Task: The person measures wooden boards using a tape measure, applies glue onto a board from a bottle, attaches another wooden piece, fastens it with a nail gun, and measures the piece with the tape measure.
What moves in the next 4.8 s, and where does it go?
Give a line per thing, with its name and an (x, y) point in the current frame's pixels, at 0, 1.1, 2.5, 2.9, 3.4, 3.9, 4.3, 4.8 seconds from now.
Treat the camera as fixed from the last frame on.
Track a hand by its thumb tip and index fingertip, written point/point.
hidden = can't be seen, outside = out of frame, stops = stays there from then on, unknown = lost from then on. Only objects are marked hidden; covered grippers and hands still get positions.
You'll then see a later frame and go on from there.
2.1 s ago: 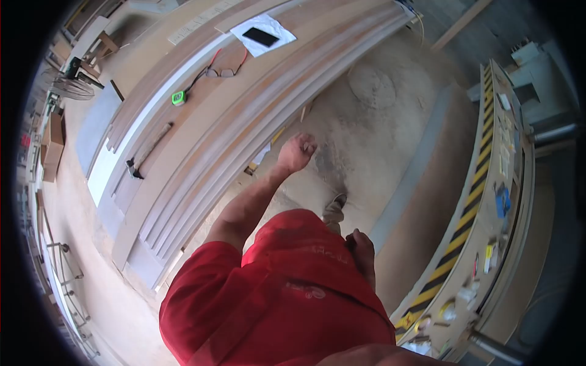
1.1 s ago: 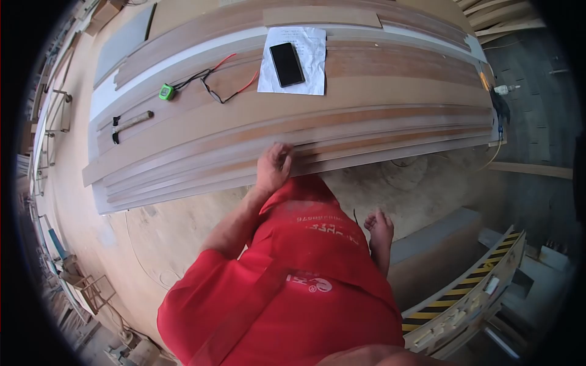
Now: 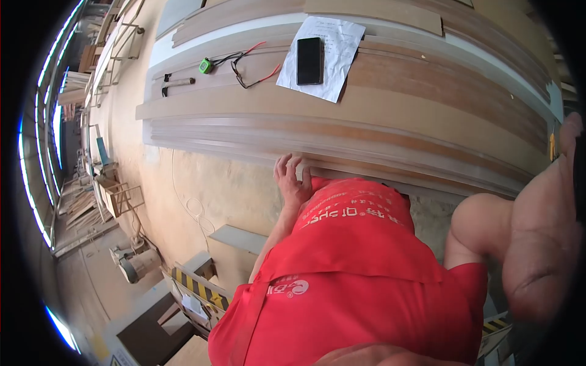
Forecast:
left hand: (307, 168)/(300, 158) (306, 158)/(291, 138) (292, 155)/(278, 137) (278, 127)/(260, 115) stops
right hand: (510, 327)/(539, 300) (393, 159)/(398, 160) (393, 159)/(397, 161) (393, 158)/(399, 161) (455, 92)/(463, 94) (449, 82)/(462, 84) stops

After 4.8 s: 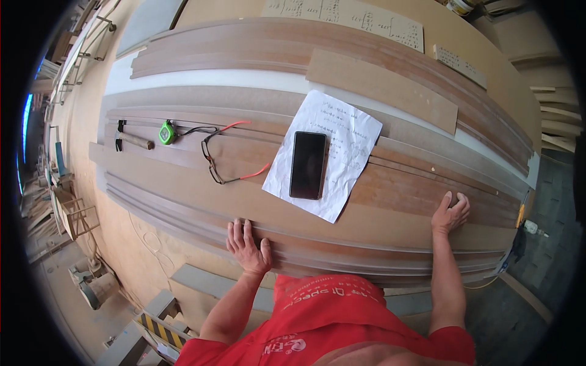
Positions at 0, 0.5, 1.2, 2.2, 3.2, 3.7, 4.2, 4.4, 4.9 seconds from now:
left hand: (265, 240)/(246, 221) (265, 240)/(246, 221) (265, 241)/(246, 222) (263, 242)/(244, 227) (293, 215)/(266, 196) (301, 228)/(272, 204) (305, 251)/(280, 212) stops
right hand: (449, 193)/(460, 193) (449, 193)/(460, 194) (449, 193)/(460, 193) (433, 197)/(439, 199) (407, 231)/(418, 222) (412, 232)/(420, 224) (398, 264)/(423, 234) stops

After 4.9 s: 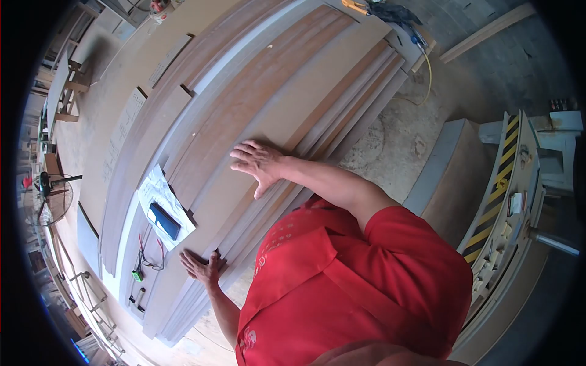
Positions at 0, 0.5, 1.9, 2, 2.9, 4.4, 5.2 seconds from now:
green tape measure: (137, 274) (137, 274) (137, 274) (137, 274) (135, 274) (343, 228) (419, 143)
left hand: (215, 253)/(183, 250) (216, 253)/(184, 250) (212, 256)/(182, 254) (209, 257)/(181, 256) (140, 272)/(132, 272) (332, 214)/(323, 205) (404, 150)/(399, 152)
right hand: (258, 195)/(234, 165) (256, 193)/(233, 166) (254, 198)/(225, 172) (255, 197)/(225, 173) (305, 249)/(308, 245) (359, 232)/(364, 227) (463, 121)/(458, 121)

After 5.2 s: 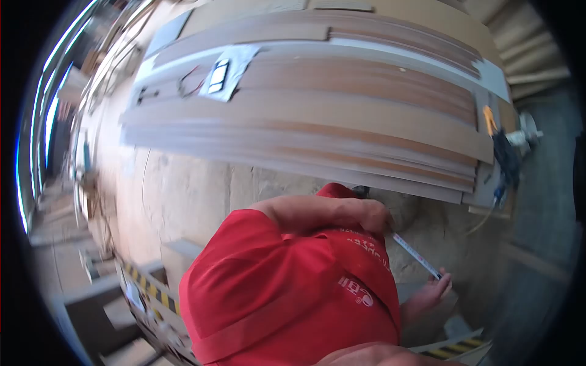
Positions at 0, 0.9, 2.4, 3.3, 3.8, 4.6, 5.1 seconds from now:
green tape measure: (403, 243) (244, 232) (159, 178) (159, 192) (158, 195) (153, 200) (121, 171)
black glasses with red arms: (183, 87) (183, 87) (141, 125) (68, 201) (70, 208) hidden hidden
left hand: (387, 232)/(384, 230) (241, 244)/(245, 244) (160, 190)/(165, 194) (162, 206)/(167, 207) (162, 208)/(167, 209) (156, 211)/(162, 212) (130, 182)/(134, 184)
right hand: (448, 276)/(446, 272) (170, 334)/(163, 328) (141, 120)/(142, 118) (71, 192)/(69, 190) (62, 199)/(62, 196) (62, 189)/(62, 184) (117, 158)/(120, 159)

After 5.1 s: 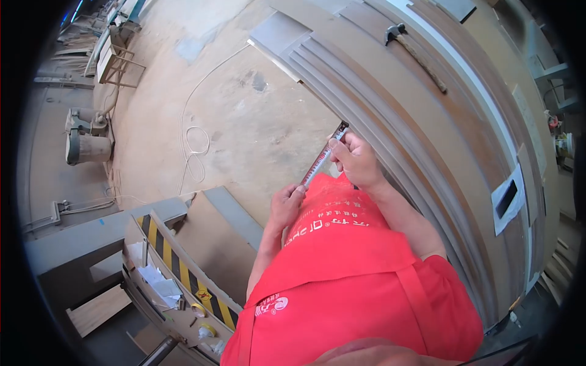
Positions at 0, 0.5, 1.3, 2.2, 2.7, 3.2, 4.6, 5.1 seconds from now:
green tape measure: (313, 170) (310, 92) (289, 50) (293, 53) (298, 48) stops
left hand: (301, 187)/(305, 192) (294, 116)/(297, 118) (275, 64)/(278, 69) (279, 64)/(281, 65) (285, 55)/(287, 54) stops
right hand: (330, 141)/(329, 144) (343, 52)/(341, 58) (318, 44)/(314, 38) (318, 45)/(311, 33) stops

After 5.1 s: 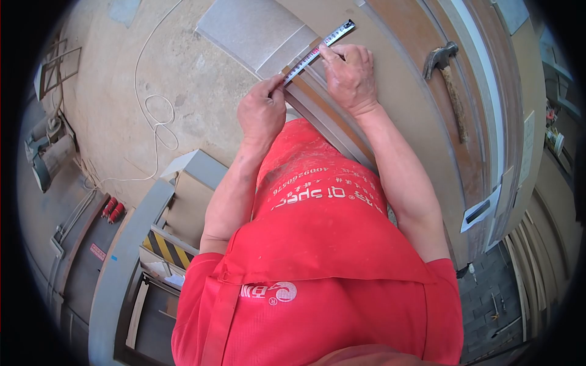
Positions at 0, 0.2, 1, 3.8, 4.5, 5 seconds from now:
green tape measure: (299, 68) (298, 68) (298, 67) (296, 67) (281, 58) (302, 71)
left hand: (279, 85)/(282, 76) (279, 86)/(282, 76) (280, 85)/(280, 76) (277, 85)/(279, 76) (268, 86)/(271, 82) (292, 85)/(294, 83)

